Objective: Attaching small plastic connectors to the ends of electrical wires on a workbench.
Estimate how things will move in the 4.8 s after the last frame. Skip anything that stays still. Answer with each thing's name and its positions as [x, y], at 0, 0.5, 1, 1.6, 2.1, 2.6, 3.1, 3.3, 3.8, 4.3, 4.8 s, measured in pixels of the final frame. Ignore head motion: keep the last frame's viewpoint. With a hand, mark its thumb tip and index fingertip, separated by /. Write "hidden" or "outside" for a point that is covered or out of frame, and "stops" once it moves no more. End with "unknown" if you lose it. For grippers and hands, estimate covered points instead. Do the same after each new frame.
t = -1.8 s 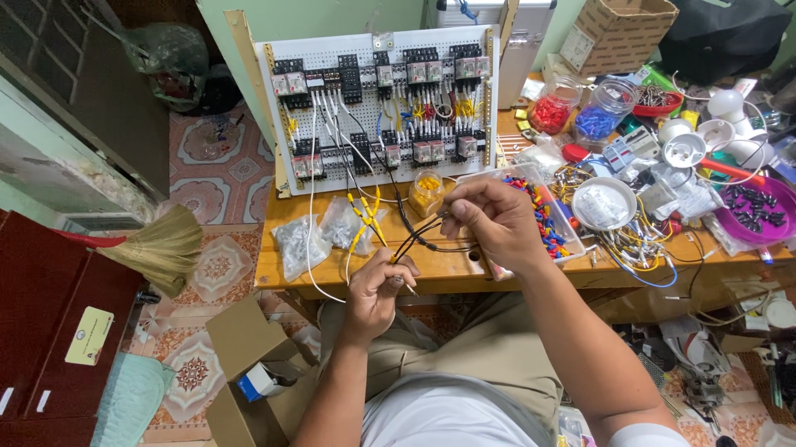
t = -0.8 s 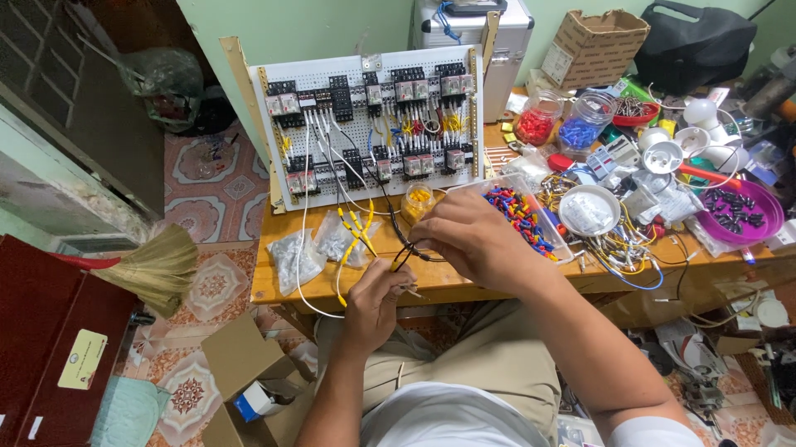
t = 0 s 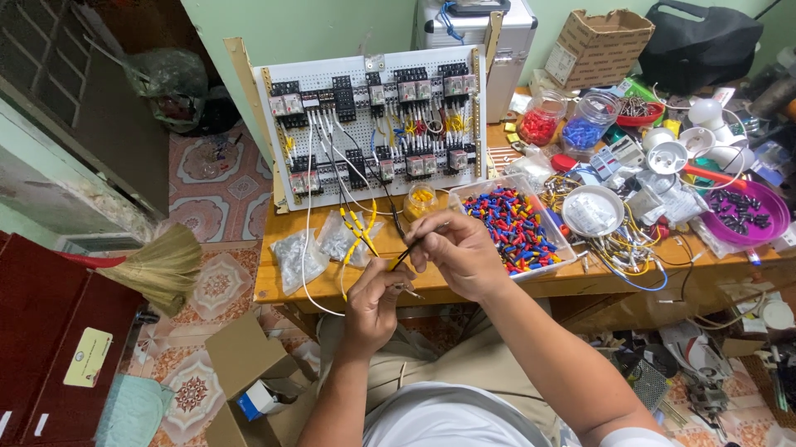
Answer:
bundle of short black and white wires: [394, 267] [400, 268] [400, 271] [404, 268] [415, 276] [422, 279] [410, 276] [389, 271] stops
left hand: [395, 280]/[413, 291] [397, 281]/[416, 291] [401, 285]/[417, 290] [402, 278]/[421, 284] [414, 286]/[424, 290] [421, 297]/[435, 303] [412, 287]/[426, 297] [390, 282]/[406, 295] [386, 284]/[403, 297] [392, 294]/[408, 299] [403, 280]/[413, 286]
right hand: [425, 236]/[420, 230] [405, 260]/[400, 251] [424, 260]/[409, 253] [432, 241]/[433, 233] [432, 259]/[429, 263] [426, 259]/[420, 265] [434, 235]/[423, 242] [463, 223]/[455, 183] [487, 207]/[484, 208] [491, 211]/[493, 215] [503, 218]/[498, 195]

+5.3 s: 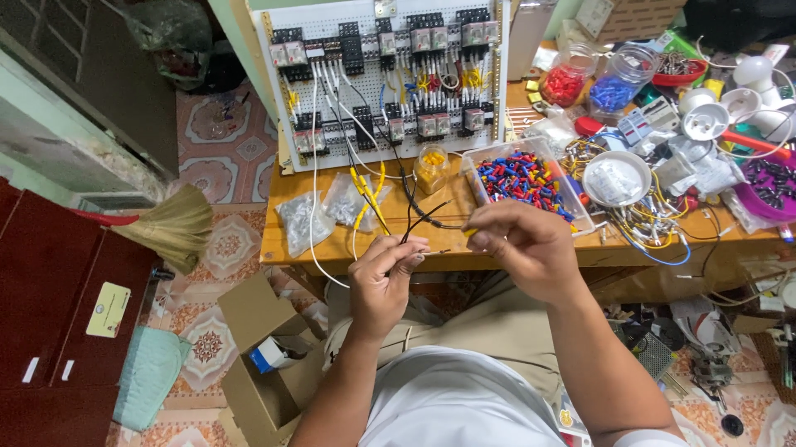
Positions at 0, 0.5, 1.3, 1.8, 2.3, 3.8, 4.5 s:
yellow connector sleeve: [469, 232] [453, 250] [455, 256] [441, 261] [426, 261] hidden hidden
left hand: [420, 249]/[428, 251] [422, 249]/[428, 249] [426, 249]/[434, 251] [427, 256]/[437, 259] [425, 261]/[429, 256] [433, 259]/[433, 259] [436, 263]/[437, 263]
right hand: [478, 237]/[476, 224] [462, 251]/[458, 243] [462, 256]/[454, 253] [444, 264]/[455, 265] [529, 188]/[531, 177] [453, 261]/[442, 252] [456, 251]/[457, 247]

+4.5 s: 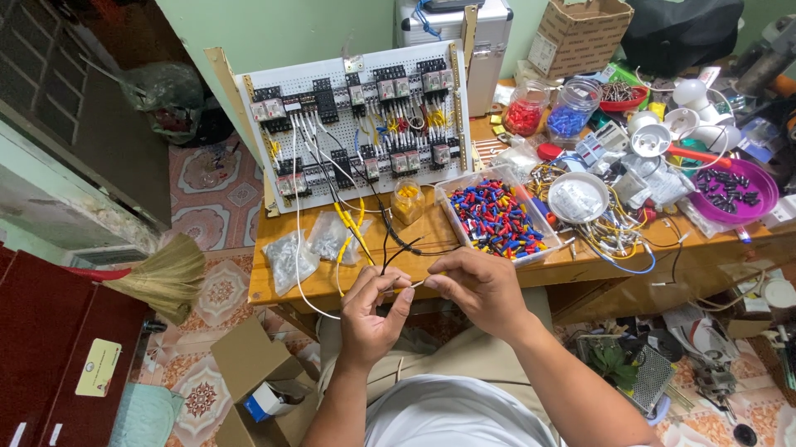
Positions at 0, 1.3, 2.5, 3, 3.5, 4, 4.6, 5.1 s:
bundle of short black and white wires: [383, 272] [384, 272] [390, 272] [394, 276] [398, 275] [403, 278] [369, 275] [368, 273]
yellow connector sleeve: [427, 282] [410, 287] hidden hidden hidden hidden hidden hidden
yellow connector sleeve: hidden hidden hidden [482, 229] [453, 250] [413, 263] [368, 278] [368, 276]
left hand: [412, 287]/[413, 287] [399, 290]/[413, 282] [395, 282]/[411, 292] [400, 287]/[415, 292] [402, 288]/[416, 288] [408, 292]/[419, 281] [379, 292]/[395, 294] [379, 292]/[395, 293]
right hand: [431, 274]/[431, 270] [419, 291]/[418, 279] [503, 207]/[511, 204] [487, 236]/[489, 221] [460, 254]/[456, 244] [430, 277]/[429, 262] [512, 190]/[509, 177] [507, 186]/[511, 181]

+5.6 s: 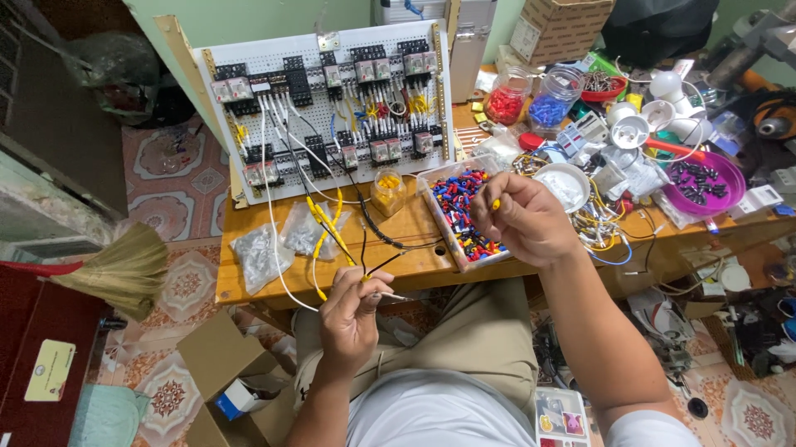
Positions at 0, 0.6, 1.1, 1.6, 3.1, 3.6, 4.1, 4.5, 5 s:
bundle of short black and white wires: [366, 277] [365, 267] [379, 266] [382, 275] [371, 270] stops
yellow connector sleeve: [366, 279] [365, 268] [379, 266] [382, 276] [371, 271] stops
yellow connector sleeve: [495, 204] [421, 273] [413, 282] hidden hidden hidden hidden hidden hidden
yellow connector sleeve: hidden hidden hidden hidden hidden hidden [505, 171] [465, 222] [423, 264]
left hand: [371, 296]/[389, 291] [374, 277]/[385, 272] [386, 278]/[395, 275] [391, 290]/[401, 270] [377, 281]/[395, 283] [375, 281]/[393, 285] [379, 281]/[398, 283] [378, 280]/[395, 281] [382, 279]/[395, 274]
right hand: [498, 203]/[493, 204] [428, 275]/[419, 269] [422, 282]/[412, 280] [411, 288]/[403, 281] [489, 197]/[483, 192] [485, 194]/[479, 191] [512, 173]/[501, 156] [474, 219]/[463, 212] [434, 261]/[428, 254]

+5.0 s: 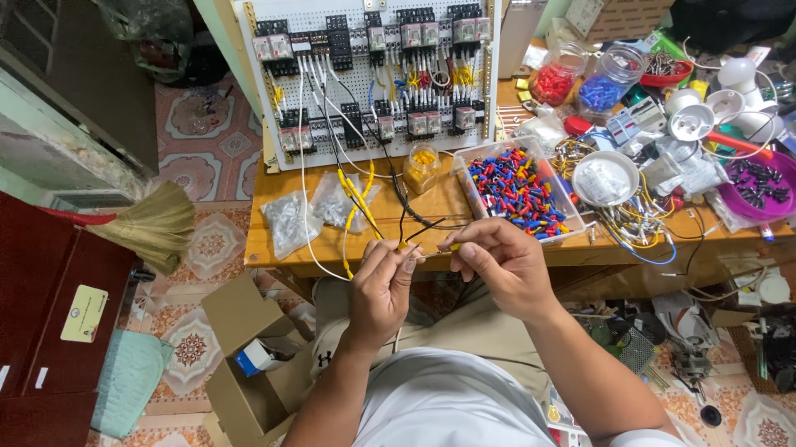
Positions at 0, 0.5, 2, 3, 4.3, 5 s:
bundle of short black and white wires: [402, 246] [406, 244] [420, 251] [419, 254] [407, 254] [421, 259]
yellow connector sleeve: [402, 246] [406, 245] [419, 252] [418, 256] [406, 255] [421, 260]
yellow connector sleeve: [454, 247] hidden [443, 268] [432, 265] hidden hidden
left hand: [410, 258]/[424, 255] [412, 257]/[423, 259] [425, 267]/[428, 253] [424, 270]/[424, 266] [410, 266]/[424, 279] [427, 270]/[431, 276]
right hand: [466, 245]/[461, 237] [456, 254]/[450, 249] [444, 281]/[450, 266] [443, 268]/[447, 261] [529, 172]/[534, 169] [499, 209]/[508, 188]

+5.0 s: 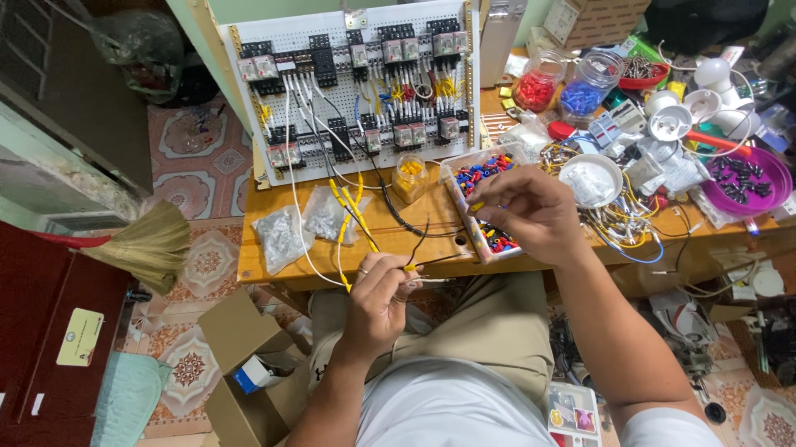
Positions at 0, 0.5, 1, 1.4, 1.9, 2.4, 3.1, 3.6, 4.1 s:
yellow connector sleeve: [476, 206] [441, 214] [430, 241] [422, 263] [406, 263] [399, 265] hidden hidden hidden
left hand: [415, 278]/[420, 283] [416, 282]/[417, 287] [411, 279]/[413, 286] [410, 279]/[412, 281] [396, 277]/[413, 277] [409, 288]/[417, 283] [398, 279]/[411, 275] [404, 277]/[415, 280] [402, 273]/[415, 285]
right hand: [483, 215]/[489, 194] [444, 220]/[446, 199] [460, 248]/[452, 244] [429, 263]/[428, 258] [445, 256]/[433, 251] [436, 253]/[433, 250] [434, 251]/[434, 246] [416, 247]/[412, 245] [421, 246]/[418, 243]

